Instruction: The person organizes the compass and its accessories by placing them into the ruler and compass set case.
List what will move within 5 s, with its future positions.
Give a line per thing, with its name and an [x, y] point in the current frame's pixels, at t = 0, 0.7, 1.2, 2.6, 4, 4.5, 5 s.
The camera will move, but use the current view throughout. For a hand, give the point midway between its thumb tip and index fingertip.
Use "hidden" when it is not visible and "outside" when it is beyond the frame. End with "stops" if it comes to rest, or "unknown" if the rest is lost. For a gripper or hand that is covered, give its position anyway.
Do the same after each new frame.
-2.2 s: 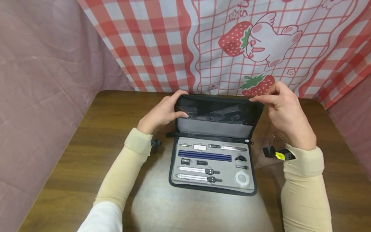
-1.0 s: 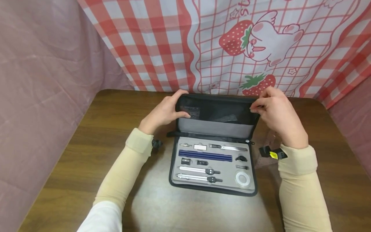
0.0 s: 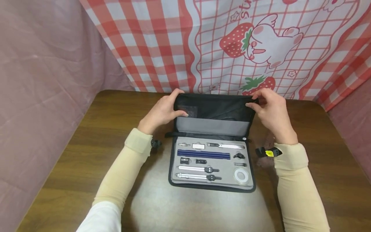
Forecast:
clear plastic triangle ruler: [268, 146] [274, 150] [274, 153] [233, 81] [219, 99] [224, 97] [220, 99]
right hand: [254, 102] [282, 130] [276, 137] [240, 76] [225, 90] [230, 88] [225, 92]

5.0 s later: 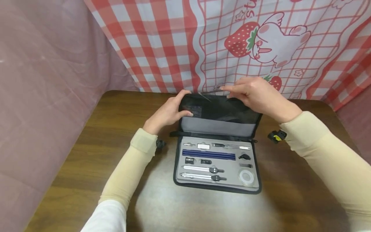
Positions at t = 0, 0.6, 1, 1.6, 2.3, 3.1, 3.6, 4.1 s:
clear plastic triangle ruler: [225, 100] [213, 111] [209, 115] [209, 116] [217, 113] [218, 116] hidden hidden
left hand: [196, 104] [194, 105] [192, 105] [192, 104] [193, 104] [192, 104] [191, 106] [190, 116]
right hand: [230, 92] [216, 103] [208, 111] [208, 115] [230, 107] [236, 116] [263, 120] [258, 139]

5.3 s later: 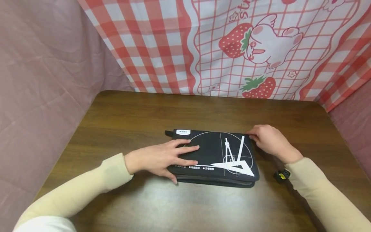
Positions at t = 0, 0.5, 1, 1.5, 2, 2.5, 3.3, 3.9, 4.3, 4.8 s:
left hand: [191, 173] [200, 169] stops
right hand: [252, 136] [251, 134] [255, 137] [257, 149] [258, 156] [258, 159] [254, 155] [257, 165] [256, 182] [237, 185]

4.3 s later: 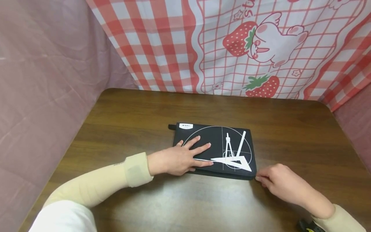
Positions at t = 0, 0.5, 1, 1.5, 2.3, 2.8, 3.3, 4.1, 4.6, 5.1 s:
left hand: [207, 166] [207, 166] [208, 166] [208, 180] [208, 176] [208, 178] [187, 174] [171, 143] [176, 129] [179, 128]
right hand: [259, 180] [240, 183] [217, 179] [216, 179] [219, 179] [222, 168] [223, 168] [226, 167] stops

